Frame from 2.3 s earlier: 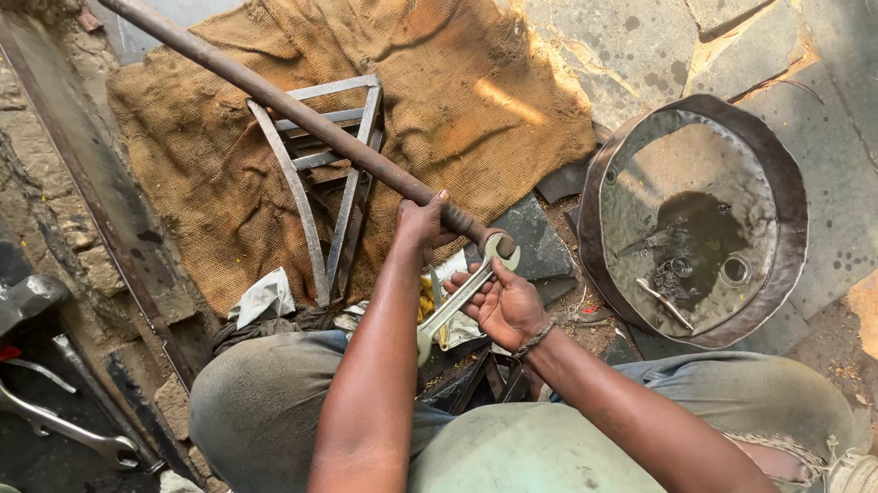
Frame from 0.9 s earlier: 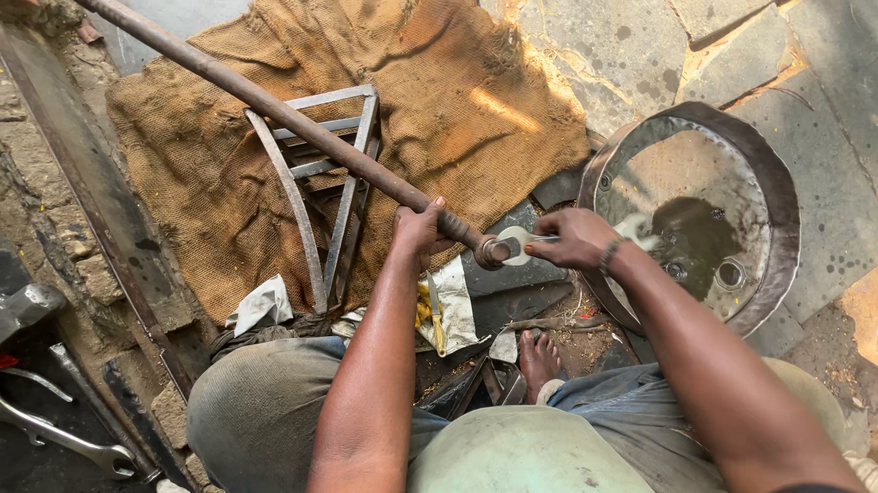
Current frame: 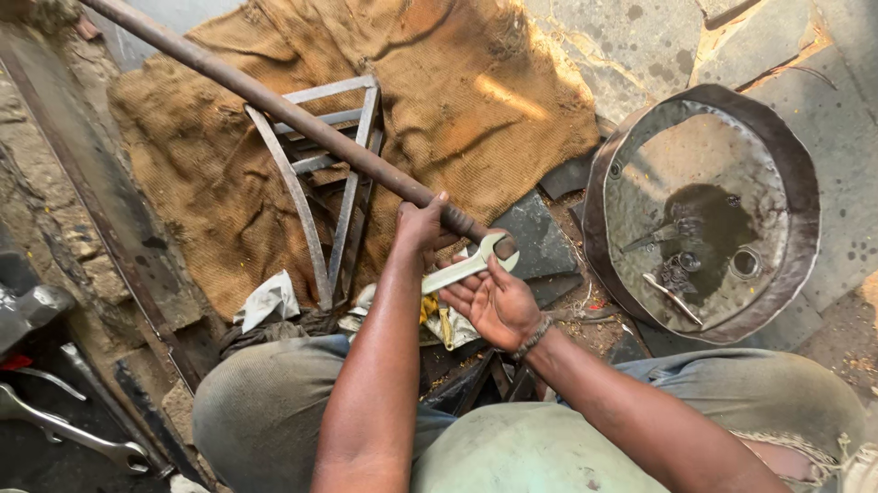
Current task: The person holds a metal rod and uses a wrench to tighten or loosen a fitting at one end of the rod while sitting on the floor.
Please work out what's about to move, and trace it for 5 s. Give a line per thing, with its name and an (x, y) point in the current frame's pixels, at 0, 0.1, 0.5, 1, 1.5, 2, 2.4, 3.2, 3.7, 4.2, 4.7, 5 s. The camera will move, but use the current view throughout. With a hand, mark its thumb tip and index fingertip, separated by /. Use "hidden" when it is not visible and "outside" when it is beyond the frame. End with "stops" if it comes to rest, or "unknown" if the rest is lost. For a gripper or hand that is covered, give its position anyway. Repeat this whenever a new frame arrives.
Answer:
silver open-ended wrench: (446, 277) (444, 286) (438, 272) (534, 313) (564, 207) (544, 270) (452, 294) (573, 242) (567, 226) (575, 250) (467, 312) (437, 277)
right hand: (492, 253)/(455, 259) (494, 253)/(453, 260) (493, 253)/(455, 258) (512, 267)/(514, 293) (521, 238)/(536, 222) (515, 244)/(518, 264) (493, 260)/(462, 273) (522, 257)/(545, 242) (522, 253)/(540, 232) (524, 259)/(543, 250) (496, 273)/(476, 288) (488, 253)/(454, 260)

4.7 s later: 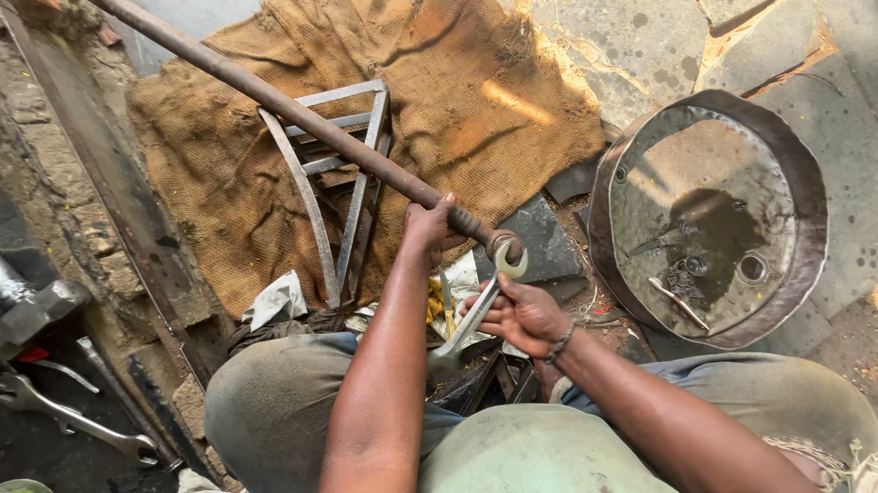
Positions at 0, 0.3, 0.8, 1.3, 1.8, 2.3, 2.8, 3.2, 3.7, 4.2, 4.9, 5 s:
silver open-ended wrench: (475, 312) (446, 277) (454, 285) (517, 322) (581, 228) (571, 214) (454, 287) (529, 320) (576, 213) (456, 292) (573, 228) (563, 206)
right hand: (504, 273)/(484, 288) (496, 253)/(463, 261) (498, 256)/(465, 264) (510, 277)/(506, 302) (539, 248)/(571, 238) (542, 229)/(565, 217) (491, 260)/(466, 269) (513, 283)/(516, 301) (541, 243)/(554, 213) (492, 267)/(468, 275) (536, 246)/(558, 249) (530, 236)/(551, 232)

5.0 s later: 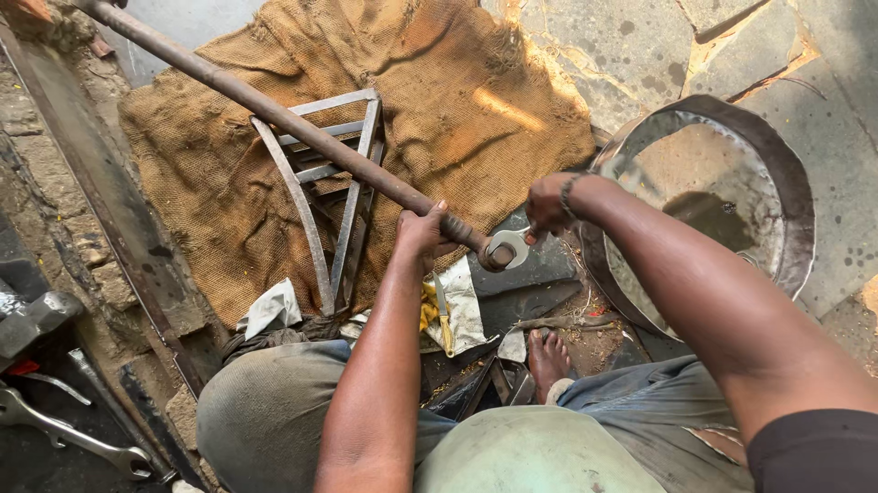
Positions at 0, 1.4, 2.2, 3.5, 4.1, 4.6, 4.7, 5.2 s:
silver open-ended wrench: (556, 211) (566, 242) (549, 273) (572, 233) (454, 303) (570, 219) (571, 224) (460, 317)
right hand: (524, 241)/(544, 237) (529, 261)/(564, 254) (516, 252)/(516, 260) (520, 244)/(540, 236) (496, 272)/(471, 281) (523, 249)/(532, 230) (523, 244)/(533, 226) (497, 276)/(475, 288)

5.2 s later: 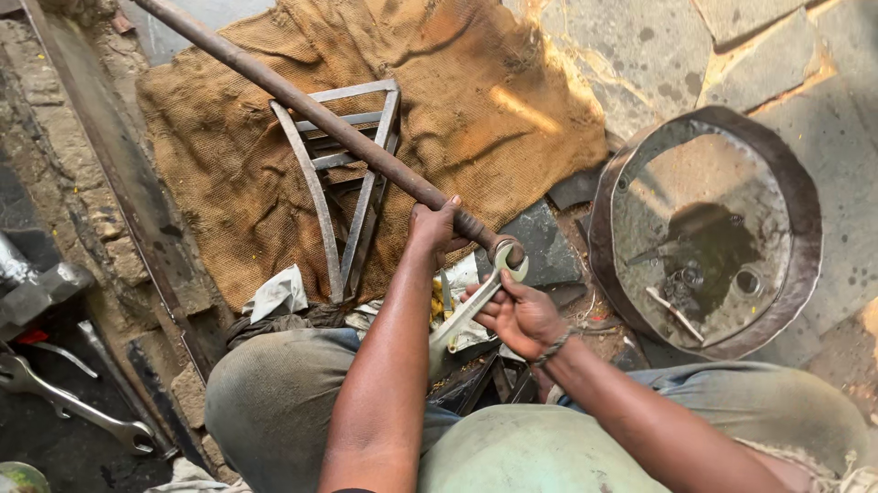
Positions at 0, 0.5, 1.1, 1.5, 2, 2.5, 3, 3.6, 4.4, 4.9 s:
silver open-ended wrench: (469, 308) (494, 319) (601, 250) (458, 300) (458, 282) (595, 258) (515, 178) (534, 318) (581, 212) (491, 321)
right hand: (508, 271)/(486, 280) (510, 269)/(498, 286) (548, 250)/(561, 253) (501, 271)/(471, 279) (501, 264)/(471, 267) (533, 264)/(556, 270) (495, 228)/(515, 226) (526, 269)/(522, 284) (541, 242)/(546, 232) (508, 279)/(492, 290)

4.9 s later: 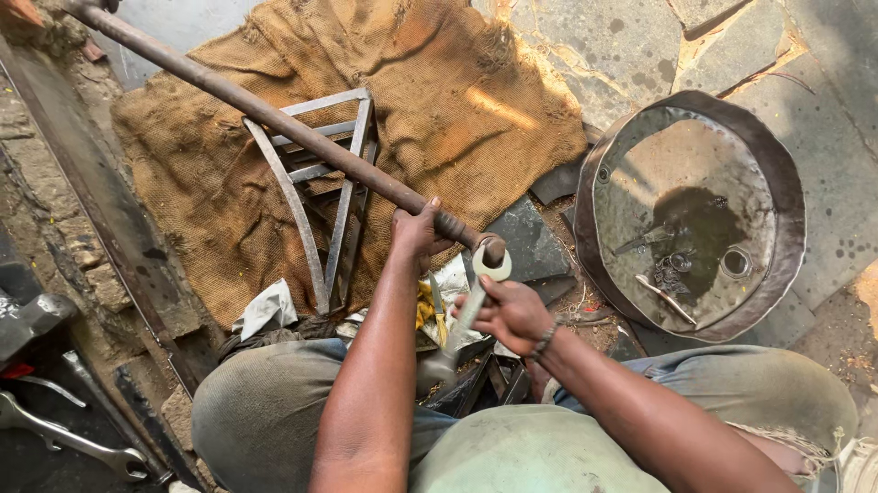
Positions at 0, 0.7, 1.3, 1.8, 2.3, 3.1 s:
silver open-ended wrench: (465, 318) (517, 318) (538, 280) (468, 298) stops
right hand: (486, 275)/(472, 287) (496, 276)/(498, 294) (523, 248)/(522, 257) (503, 242)/(511, 235) (479, 266)/(489, 237) (485, 270)/(487, 234)

